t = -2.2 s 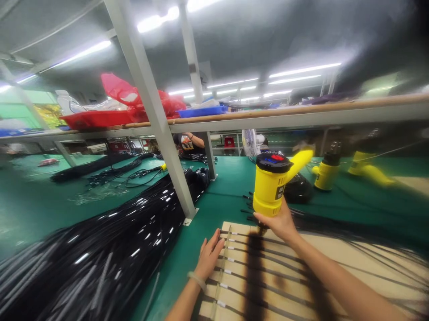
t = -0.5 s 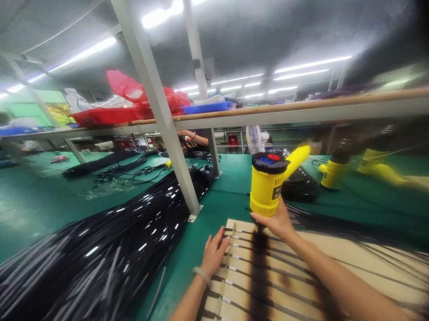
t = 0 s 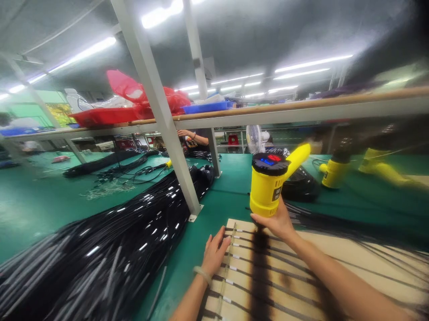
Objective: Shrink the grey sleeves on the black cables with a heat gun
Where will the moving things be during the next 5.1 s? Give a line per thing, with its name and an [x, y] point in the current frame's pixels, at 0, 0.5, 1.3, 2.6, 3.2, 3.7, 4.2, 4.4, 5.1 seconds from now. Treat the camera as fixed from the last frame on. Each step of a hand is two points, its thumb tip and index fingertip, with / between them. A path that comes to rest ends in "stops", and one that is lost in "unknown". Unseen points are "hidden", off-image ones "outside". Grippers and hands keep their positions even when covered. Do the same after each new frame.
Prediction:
yellow heat gun with black cap: [268, 186] [268, 187] [269, 188] [270, 192] [269, 192] [270, 193] [267, 187] [269, 191] [286, 201]
right hand: [253, 215]/[264, 194] [253, 216]/[264, 195] [253, 217]/[264, 196] [254, 223]/[266, 203] [253, 223]/[264, 202] [253, 225]/[264, 204] [252, 214]/[264, 195] [254, 221]/[266, 202] [266, 234]/[275, 213]

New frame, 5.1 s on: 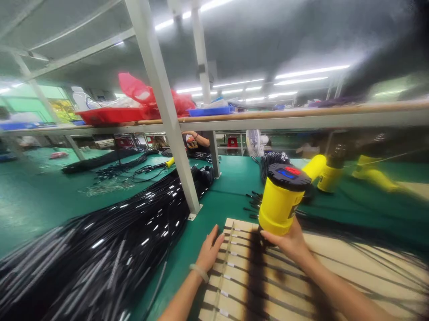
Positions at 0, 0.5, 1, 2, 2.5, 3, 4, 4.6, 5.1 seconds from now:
yellow heat gun with black cap: [282, 201] [274, 200] [272, 198] [269, 200] [269, 200] [267, 195] [281, 209] [282, 211] [277, 211]
left hand: [223, 235]/[219, 226] [223, 247]/[221, 236] [224, 247]/[222, 236] [223, 247]/[222, 236] [223, 247]/[221, 236] [223, 247]/[222, 237] [221, 249]/[217, 237] [220, 258]/[221, 246] [220, 258]/[220, 246]
right hand: [263, 231]/[272, 212] [257, 230]/[267, 209] [254, 228]/[264, 207] [252, 232]/[263, 210] [252, 230]/[263, 208] [251, 223]/[263, 204] [263, 243]/[274, 219] [263, 246]/[272, 224] [257, 245]/[267, 221]

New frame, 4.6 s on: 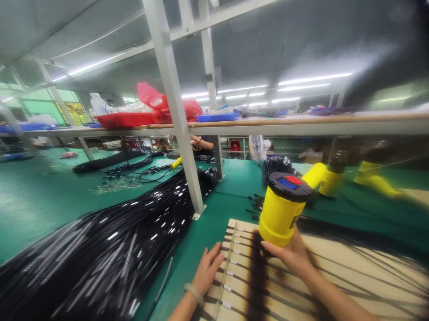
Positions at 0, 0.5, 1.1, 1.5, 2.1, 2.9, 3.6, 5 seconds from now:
yellow heat gun with black cap: [283, 210] [279, 210] [277, 209] [274, 209] [271, 209] [279, 213] [293, 226] [280, 223]
left hand: [224, 254]/[225, 244] [224, 254]/[223, 243] [224, 254]/[224, 244] [224, 254]/[225, 244] [224, 254]/[224, 243] [224, 254]/[224, 244] [220, 256]/[219, 244] [222, 268]/[223, 254]
right hand: [265, 242]/[273, 222] [259, 241]/[269, 219] [258, 240]/[269, 218] [257, 241]/[265, 217] [256, 242]/[260, 225] [262, 246]/[270, 226] [271, 262]/[275, 245] [259, 260]/[262, 244]

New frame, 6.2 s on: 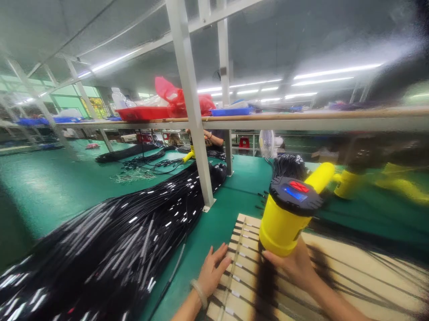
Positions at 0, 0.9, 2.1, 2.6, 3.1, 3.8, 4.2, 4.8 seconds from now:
yellow heat gun with black cap: [286, 218] [286, 218] [286, 216] [288, 221] [293, 224] [297, 225] [309, 236] [294, 231]
left hand: [231, 257]/[233, 244] [231, 257]/[232, 245] [231, 257]/[232, 245] [231, 257]/[232, 245] [231, 257]/[232, 244] [232, 257]/[233, 244] [229, 260]/[227, 245] [229, 273]/[229, 255]
right hand: [266, 252]/[271, 237] [268, 253]/[273, 239] [266, 251]/[271, 235] [269, 255]/[274, 240] [272, 258]/[277, 247] [274, 260]/[280, 251] [284, 274]/[290, 257] [274, 268]/[280, 251]

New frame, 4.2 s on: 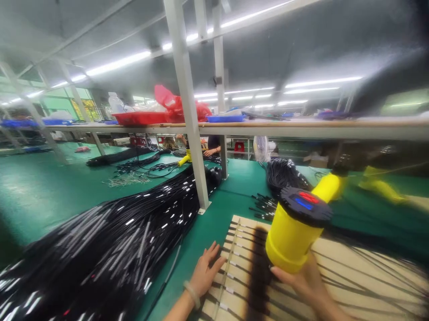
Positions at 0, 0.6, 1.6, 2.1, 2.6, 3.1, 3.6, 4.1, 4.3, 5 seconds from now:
yellow heat gun with black cap: [296, 232] [283, 228] [276, 223] [274, 224] [273, 226] [269, 215] [268, 211] [267, 215] [266, 219] [272, 211]
left hand: [224, 258]/[223, 245] [224, 270]/[224, 255] stops
right hand: [274, 268]/[280, 252] [265, 262]/[271, 247] [258, 258]/[261, 244] [256, 260]/[259, 246] [255, 261]/[259, 246] [254, 247]/[261, 226] [254, 242]/[261, 221] [254, 248]/[261, 227] [254, 251]/[260, 229] [256, 242]/[264, 222]

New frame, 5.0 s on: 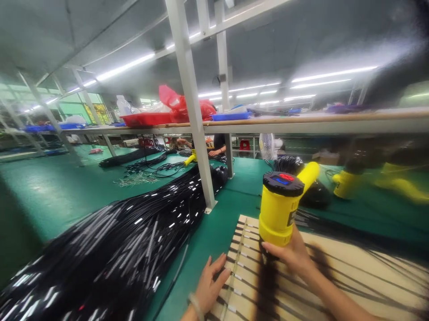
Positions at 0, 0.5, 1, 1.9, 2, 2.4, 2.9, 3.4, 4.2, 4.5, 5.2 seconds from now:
yellow heat gun with black cap: [280, 211] [298, 230] [292, 230] [280, 229] [280, 229] [280, 232] [290, 240] [300, 250] [292, 246] [288, 246] [286, 247]
left hand: [230, 269]/[230, 255] [225, 275]/[222, 258] [226, 288]/[226, 266] stops
right hand: [264, 243]/[272, 222] [278, 268]/[281, 251] [273, 269]/[277, 254] [262, 266]/[268, 253] [262, 267]/[268, 253] [262, 273]/[267, 257] [270, 284]/[275, 262] [278, 297]/[284, 267] [268, 293]/[273, 268] [265, 294]/[272, 267] [264, 297]/[271, 265]

